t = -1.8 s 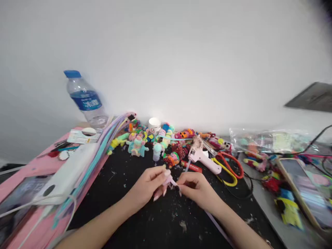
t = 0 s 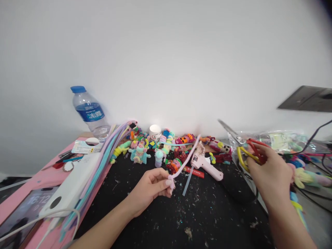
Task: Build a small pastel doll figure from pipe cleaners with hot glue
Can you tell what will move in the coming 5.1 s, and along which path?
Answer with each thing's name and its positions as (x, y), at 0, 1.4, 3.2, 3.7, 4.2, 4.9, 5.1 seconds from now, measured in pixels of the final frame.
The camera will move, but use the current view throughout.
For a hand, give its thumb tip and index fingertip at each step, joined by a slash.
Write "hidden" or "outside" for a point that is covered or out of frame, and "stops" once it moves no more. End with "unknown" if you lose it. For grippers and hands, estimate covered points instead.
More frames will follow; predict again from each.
long lilac pipe cleaner: (189, 157) (172, 152) (181, 154) (183, 151) (183, 150) (188, 160) (188, 160)
small lilac pipe cleaner coil: (171, 182) (170, 179) (173, 181) (172, 179) (171, 178) (166, 171) (167, 171)
red and yellow scissors: (243, 146) (207, 198) (202, 200) (199, 200) (196, 199) (208, 186) (214, 162)
left hand: (173, 180)/(172, 184) (172, 178)/(166, 179) (173, 179)/(168, 180) (172, 177)/(168, 178) (171, 176)/(167, 177) (167, 171)/(166, 164) (167, 170)/(165, 168)
right hand: (250, 156)/(252, 144) (213, 213)/(204, 195) (201, 212)/(199, 204) unknown

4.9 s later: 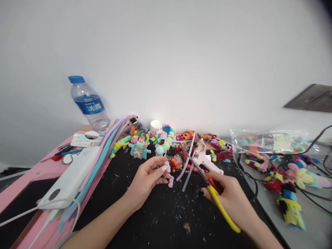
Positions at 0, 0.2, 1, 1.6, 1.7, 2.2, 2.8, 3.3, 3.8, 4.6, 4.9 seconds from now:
small lilac pipe cleaner coil: (167, 167) (168, 167) (173, 185) (177, 183) (177, 185) (178, 187) (179, 187) (179, 188) (179, 189) (183, 182) (180, 178)
red and yellow scissors: (209, 183) (216, 159) (209, 142) (214, 148) stops
left hand: (168, 167)/(167, 160) (168, 166)/(166, 164) (175, 184)/(174, 184) (174, 183)/(175, 181) (175, 184)/(175, 184) (177, 187)/(175, 198) (180, 183)/(174, 199) (180, 183)/(177, 197) (180, 185)/(174, 195) (176, 178)/(173, 188) (156, 160)/(153, 147)
right hand: (202, 187)/(214, 192) (213, 163)/(221, 163) (218, 147)/(216, 141) (186, 180)/(185, 184) (180, 182)/(181, 192) (181, 184)/(184, 195) (182, 185)/(182, 195) (185, 191)/(184, 201) (183, 188)/(183, 198) (186, 182)/(186, 193) (187, 178)/(185, 186)

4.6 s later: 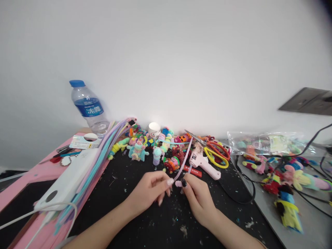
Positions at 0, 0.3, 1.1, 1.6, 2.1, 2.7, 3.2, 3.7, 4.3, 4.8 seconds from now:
small lilac pipe cleaner coil: (179, 183) (177, 179) (177, 178) (176, 181) (173, 183) (173, 183) (172, 182) (169, 185) stops
pastel pipe cleaner doll body: (157, 156) (157, 156) (156, 161) (150, 153) (149, 152) (146, 152) (144, 150) (160, 162) stops
pink hot glue gun: (201, 160) (201, 160) (201, 160) (201, 160) (201, 160) (201, 160) (201, 160) (199, 155) (202, 157) (217, 153)
left hand: (172, 179)/(169, 189) (154, 162)/(151, 149) (156, 164)/(158, 159) (154, 158)/(154, 151) (152, 155)/(153, 151) (152, 154)/(151, 148) (148, 152)/(147, 148) (163, 165)/(164, 159) (162, 164)/(163, 156) (163, 165)/(165, 160)
right hand: (183, 183)/(182, 194) (183, 180)/(181, 188) (184, 177)/(182, 184) (182, 180)/(180, 186) (179, 181)/(177, 188) (178, 181)/(176, 188) (178, 182)/(174, 186) (194, 174)/(189, 167) (207, 167)/(207, 156) (212, 159)/(212, 157)

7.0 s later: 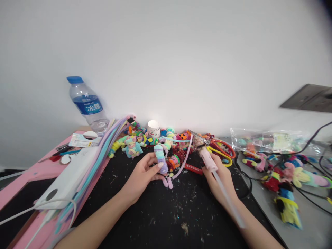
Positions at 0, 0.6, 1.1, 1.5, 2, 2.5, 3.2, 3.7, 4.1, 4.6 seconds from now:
small lilac pipe cleaner coil: (165, 183) (165, 183) (164, 178) (174, 168) (174, 166) (173, 168) (173, 168) (173, 169) stops
pastel pipe cleaner doll body: (161, 159) (158, 156) (158, 156) (161, 159) (166, 164) (167, 165) (167, 165) (167, 167) stops
pink hot glue gun: (206, 156) (199, 152) (202, 158) stops
left hand: (163, 162)/(164, 157) (161, 159)/(160, 153) (160, 159)/(160, 152) (163, 164)/(163, 157) (167, 170)/(167, 162) (168, 171)/(168, 163) (168, 172)/(168, 165) (168, 173)/(168, 166) (169, 175)/(168, 171) (170, 175)/(170, 170)
right hand: (205, 165)/(203, 154) (196, 172)/(191, 164) (170, 181)/(166, 179) (181, 172)/(175, 170) (182, 171)/(176, 166) (180, 172)/(175, 168) (179, 172)/(177, 170) (180, 170)/(177, 170) (179, 171)/(176, 171) (180, 170)/(178, 176)

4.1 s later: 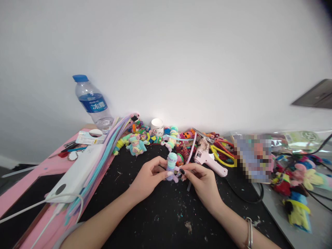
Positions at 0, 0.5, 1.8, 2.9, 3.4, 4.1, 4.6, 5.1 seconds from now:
small lilac pipe cleaner coil: (177, 169) (179, 170) (179, 174) (178, 174) (173, 157) (166, 151) stops
pastel pipe cleaner doll body: (172, 166) (173, 167) (173, 171) (173, 171) (165, 157) (160, 152) stops
pink hot glue gun: (207, 157) (207, 157) (207, 157) (207, 157) (204, 154) (211, 153) (216, 156) (220, 155)
left hand: (173, 173)/(172, 170) (174, 174)/(174, 169) (175, 177)/(173, 175) (175, 177)/(173, 174) (166, 161)/(167, 155) (165, 159)/(160, 151) stops
right hand: (183, 170)/(180, 169) (184, 169)/(182, 175) (185, 175)/(180, 181) (184, 173)/(181, 181) (210, 163)/(206, 153) (213, 161)/(215, 151) (210, 162)/(211, 153) (209, 160)/(210, 157)

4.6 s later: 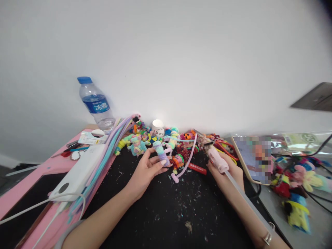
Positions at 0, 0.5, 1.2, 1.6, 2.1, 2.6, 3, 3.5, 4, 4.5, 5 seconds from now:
pastel pipe cleaner doll body: (161, 153) (162, 153) (164, 155) (164, 156) (165, 156) stops
left hand: (166, 159)/(162, 150) (167, 160)/(163, 151) (168, 162)/(163, 153) (167, 163)/(163, 154) (169, 164)/(164, 154) stops
right hand: (210, 163)/(211, 154) (209, 161)/(210, 158) (203, 166)/(201, 163) (202, 167)/(200, 161) (200, 169)/(202, 166) (204, 169)/(200, 163) (202, 168)/(200, 162) (202, 166)/(202, 161) (201, 168)/(200, 162) (203, 166)/(202, 164) (203, 166)/(202, 164)

